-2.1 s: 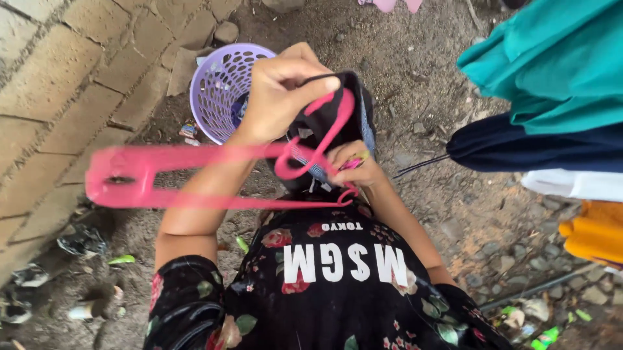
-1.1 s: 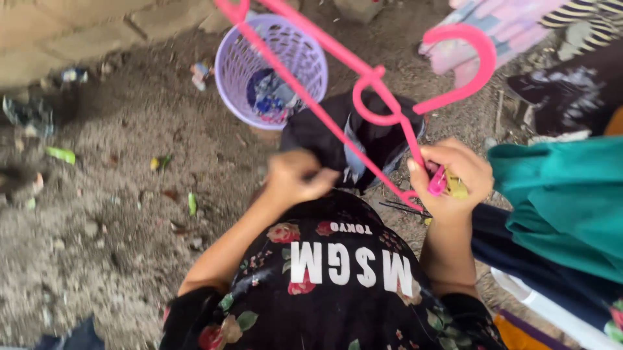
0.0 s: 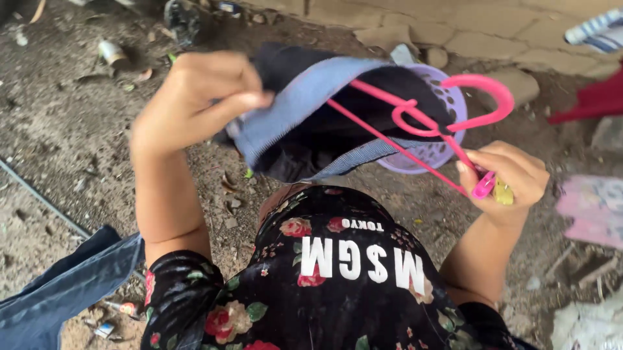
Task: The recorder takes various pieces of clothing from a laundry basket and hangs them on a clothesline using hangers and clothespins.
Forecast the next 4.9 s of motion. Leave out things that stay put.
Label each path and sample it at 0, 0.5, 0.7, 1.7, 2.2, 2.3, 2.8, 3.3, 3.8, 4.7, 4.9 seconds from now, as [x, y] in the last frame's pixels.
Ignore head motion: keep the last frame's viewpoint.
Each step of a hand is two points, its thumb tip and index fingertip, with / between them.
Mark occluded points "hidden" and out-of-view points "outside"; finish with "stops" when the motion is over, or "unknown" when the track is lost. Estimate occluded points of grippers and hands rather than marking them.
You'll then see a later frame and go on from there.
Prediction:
pink plastic hanger: [399, 119] [265, 40] outside [122, 104] [17, 183] outside outside outside outside hidden hidden
black shorts with blue striped waistband: [326, 112] [273, 98] [236, 77] [214, 115] [158, 149] [136, 165] [142, 175] [82, 227] stops
bunch of colorful clothespins: [492, 189] [453, 19] [309, 66] outside [91, 82] [36, 134] outside [77, 191] [267, 128] [407, 145] [417, 141]
left hand: [263, 92]/[254, 87] [213, 76]/[191, 71] [182, 56]/[162, 60] [131, 187]/[109, 178] [10, 224]/outside outside outside [89, 263]/[56, 273] [257, 154]/[253, 146] [410, 142]/[399, 135] [411, 130]/[405, 122]
right hand: [460, 161]/[470, 151] [411, 34]/[412, 19] [295, 76]/[294, 53] [246, 11]/[236, 3] [76, 102]/[46, 90] [14, 150]/outside outside [64, 211]/[45, 210] [254, 112]/[250, 127] [402, 135]/[401, 137] [420, 131]/[415, 134]

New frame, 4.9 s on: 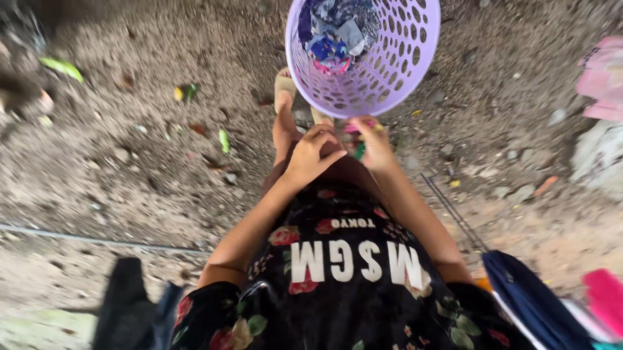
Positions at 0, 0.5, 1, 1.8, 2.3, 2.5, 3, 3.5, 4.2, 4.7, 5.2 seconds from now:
bunch of colorful clothespins: [360, 134] [370, 113] [368, 103] [367, 101] [373, 75] [365, 73] [362, 83] [385, 106] [410, 155] [429, 290] outside
small black garment: hidden hidden hidden hidden hidden hidden hidden [363, 9] [412, 108] [415, 237] [389, 320]
gray-blue patterned garment: [346, 19] [346, 19] [346, 19] [338, 47] [348, 49] stops
left hand: [342, 152]/[331, 143] [316, 68]/[312, 60] [318, 32]/[327, 20] [325, 99]/[315, 91] [340, 3]/outside unknown
right hand: [359, 121]/[355, 122] [364, 105]/[365, 102] [361, 103]/[363, 93] [364, 99]/[360, 95] [368, 71]/[364, 70] [358, 67]/[356, 67] [356, 78]/[352, 82] [372, 100]/[371, 102] [397, 146]/[404, 136] [415, 272]/[420, 266] outside

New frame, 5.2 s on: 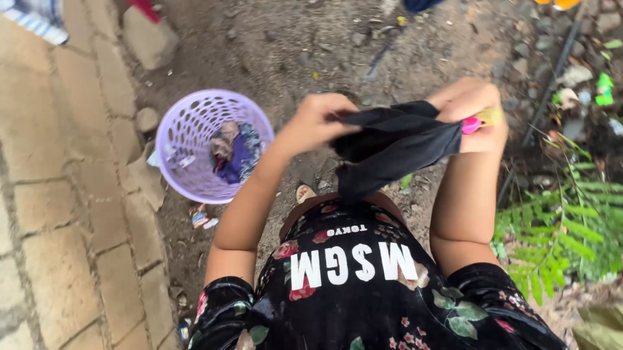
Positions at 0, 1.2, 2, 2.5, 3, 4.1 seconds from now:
bunch of colorful clothespins: [479, 122] outside outside outside outside outside
small black garment: [394, 144] [608, 14] outside outside outside outside
left hand: [355, 131]/[359, 113] outside outside outside outside outside
right hand: [447, 142]/[438, 129] outside unknown

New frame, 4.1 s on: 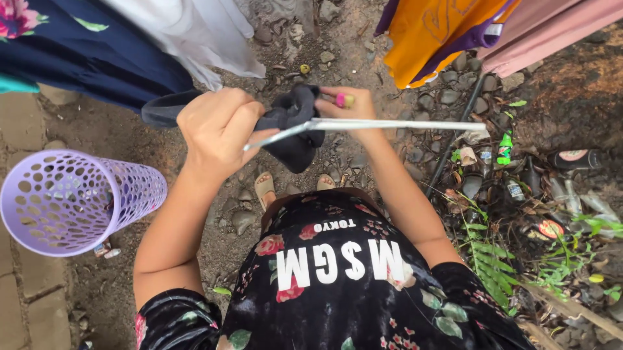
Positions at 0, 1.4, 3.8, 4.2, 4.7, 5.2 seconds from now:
bunch of colorful clothespins: [344, 100] [430, 123] hidden hidden [232, 169] [153, 173]
small black garment: [282, 124] [326, 112] outside [415, 4] stops
white plastic hanger: [360, 125] [308, 96] hidden hidden hidden hidden
dark gray hanger: hidden hidden outside [444, 95] [201, 177] [131, 177]
left hand: [288, 128]/[255, 112] [275, 105]/[249, 105] [374, 61]/[362, 68] [322, 108]/[316, 109] [208, 197]/[203, 199] [132, 267]/[133, 270]
right hand: [322, 103]/[323, 95] [380, 104]/[402, 75] outside [412, 115]/[417, 120] [230, 173]/[226, 167] [147, 180]/[146, 171]

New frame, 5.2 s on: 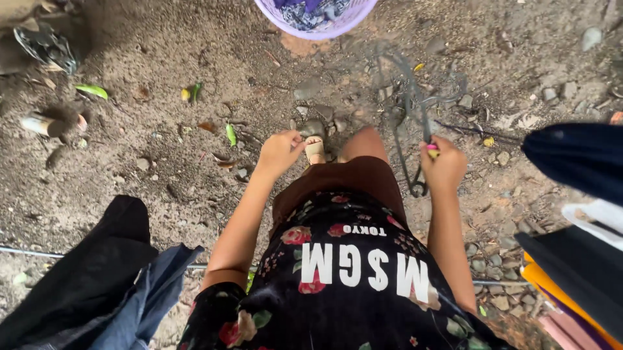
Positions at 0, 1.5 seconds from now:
bunch of colorful clothespins: [432, 151] outside
dark gray hanger: [414, 117] outside
left hand: [306, 145]/[299, 143] [333, 23]/[333, 15]
right hand: [420, 143]/[429, 137] outside

